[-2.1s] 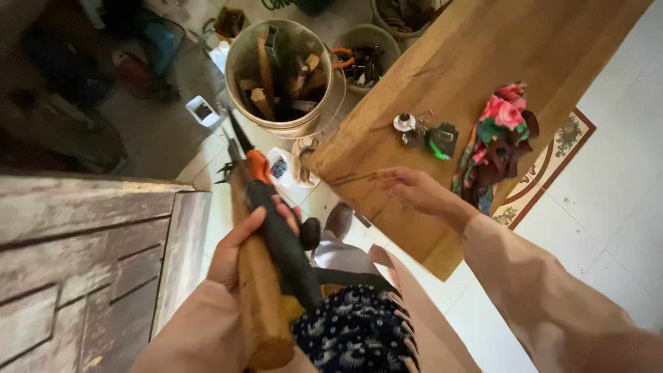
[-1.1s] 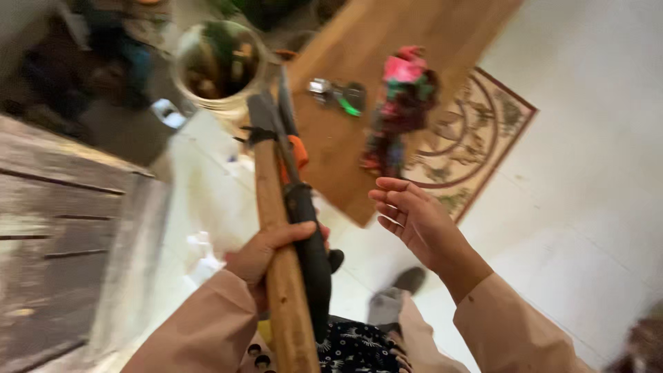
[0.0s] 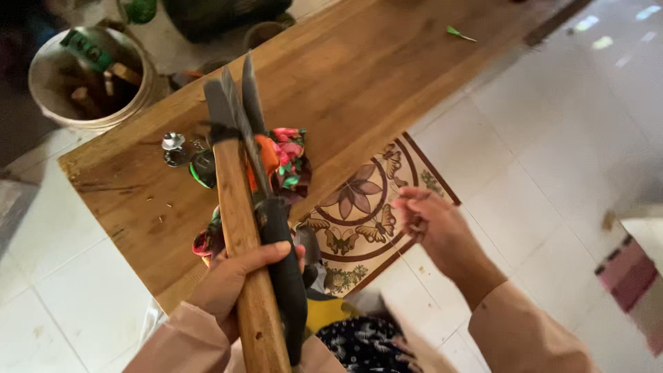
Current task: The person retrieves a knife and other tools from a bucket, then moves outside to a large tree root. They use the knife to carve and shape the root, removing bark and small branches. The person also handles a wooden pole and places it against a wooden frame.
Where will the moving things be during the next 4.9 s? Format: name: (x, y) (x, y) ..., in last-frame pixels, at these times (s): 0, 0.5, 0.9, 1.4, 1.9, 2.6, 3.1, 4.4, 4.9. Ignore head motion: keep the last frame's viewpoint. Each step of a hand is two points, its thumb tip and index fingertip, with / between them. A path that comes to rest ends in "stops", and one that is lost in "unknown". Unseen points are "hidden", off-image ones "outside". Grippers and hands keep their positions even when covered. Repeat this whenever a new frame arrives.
long wooden-handled chisel: (238, 212) (260, 122) (288, 94) (263, 128) (261, 159) (274, 152) (279, 134) outside outside
orange and black pruning saw: (266, 155) (269, 71) (288, 64) (263, 104) (275, 139) (288, 133) (270, 104) outside outside
black-handled machete: (269, 207) (290, 117) (320, 95) (309, 130) (308, 156) (319, 148) (327, 131) outside outside
small wooden-handled carving knife: hidden hidden hidden hidden hidden (299, 29) outside (238, 213) outside
left hand: (284, 246)/(295, 248) (318, 144)/(318, 151) (355, 99)/(343, 112) (353, 127)/(327, 139) (364, 134)/(337, 150) (369, 132)/(344, 147) (380, 124)/(350, 134) outside outside
right hand: (415, 202)/(402, 197) (386, 101)/(375, 99) outside (288, 4)/(285, 7) (296, 60)/(299, 61) (284, 28)/(297, 29) outside (256, 238)/(258, 228) outside

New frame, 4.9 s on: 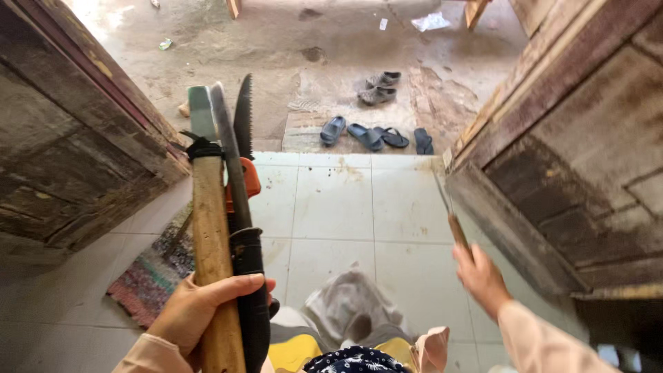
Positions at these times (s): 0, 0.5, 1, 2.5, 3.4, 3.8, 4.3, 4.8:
long wooden-handled chisel: (211, 228) (186, 99) (195, 22) outside outside outside outside outside
orange and black pruning saw: (250, 179) (213, 71) outside outside outside outside outside outside
black-handled machete: (245, 230) (214, 107) (212, 17) outside outside outside outside outside
small wooden-handled carving knife: (454, 220) (389, 169) (336, 59) outside outside outside hidden hidden
left hand: (260, 277)/(266, 281) (229, 130)/(231, 131) (218, 30)/(223, 38) outside outside outside outside outside
right hand: (458, 249)/(457, 261) (388, 178)/(386, 191) (346, 73)/(343, 84) outside outside outside outside outside

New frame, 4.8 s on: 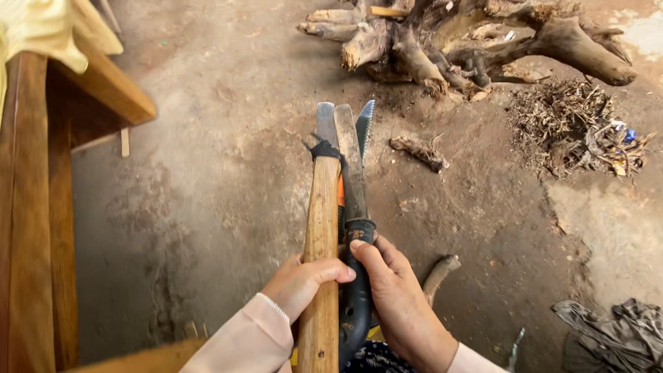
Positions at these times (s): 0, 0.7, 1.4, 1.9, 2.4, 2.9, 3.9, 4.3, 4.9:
long wooden-handled chisel: (322, 228) (314, 41) outside outside outside outside outside outside outside
orange and black pruning saw: (341, 192) (333, 24) outside outside outside outside outside outside outside
black-handled machete: (358, 226) (395, 32) (385, 9) (368, 19) outside (0, 6) outside outside outside
left hand: (345, 270)/(349, 268) (328, 82)/(332, 88) (309, 10)/(317, 20) (309, 4)/(320, 13) outside outside outside outside outside
right hand: (359, 245)/(344, 241) (400, 37)/(393, 55) (377, 17)/(374, 32) (352, 35)/(363, 43) outside (24, 23)/(19, 8) outside outside outside

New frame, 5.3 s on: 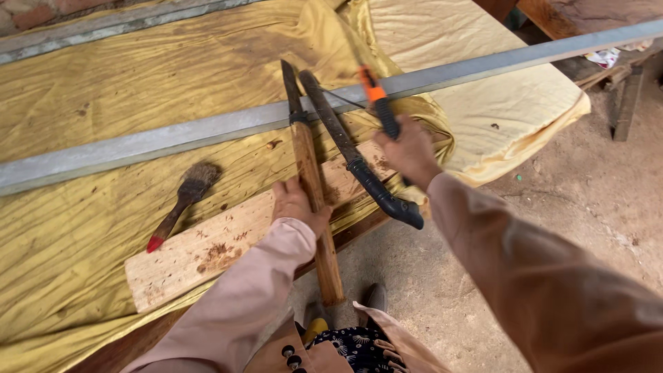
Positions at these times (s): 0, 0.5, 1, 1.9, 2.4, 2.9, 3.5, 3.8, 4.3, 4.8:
long wooden-handled chisel: (310, 181) (298, 180) (318, 178) (374, 230) hidden hidden hidden hidden hidden hidden
orange and black pruning saw: (372, 87) (387, 91) (354, 121) (562, 370) outside outside outside outside outside outside
left hand: (326, 210)/(294, 182) (329, 246)/(283, 207) (353, 242)/(308, 207) outside outside outside outside outside outside outside
right hand: (373, 134)/(389, 132) (394, 128)/(410, 110) (372, 165)/(385, 158) outside outside outside outside outside outside outside

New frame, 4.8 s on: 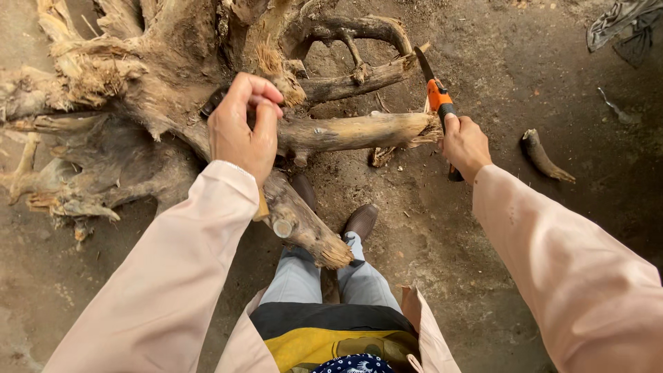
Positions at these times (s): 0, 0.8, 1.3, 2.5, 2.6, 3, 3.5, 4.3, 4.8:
orange and black pruning saw: (437, 95) (392, 96) (385, 79) (387, 69) (385, 60) (384, 61) (382, 53) (386, 87) (385, 89)
left hand: (264, 94)/(274, 93) (289, 9)/outside (287, 7)/outside outside outside outside outside outside outside
right hand: (449, 110)/(444, 128) (394, 115)/(412, 122) (381, 91)/(402, 103) (388, 73)/(397, 96) (385, 68)/(389, 97) (383, 65)/(390, 95) (380, 57)/(383, 90) (390, 105)/(401, 125) (386, 107)/(400, 124)

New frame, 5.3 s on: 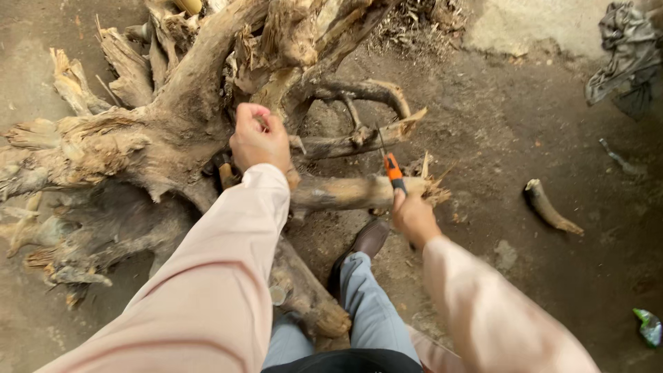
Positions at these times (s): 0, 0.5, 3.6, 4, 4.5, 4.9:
orange and black pruning saw: (393, 167) (390, 179) (383, 187) (381, 156) stops
left hand: (267, 104)/(265, 106) (271, 113)/(267, 115) (265, 104)/(263, 127) unknown
right hand: (393, 183)/(403, 197) (390, 193)/(398, 211) (382, 199)/(394, 213) (377, 161)/(387, 176) (385, 165)/(392, 151) (388, 171)/(391, 157)

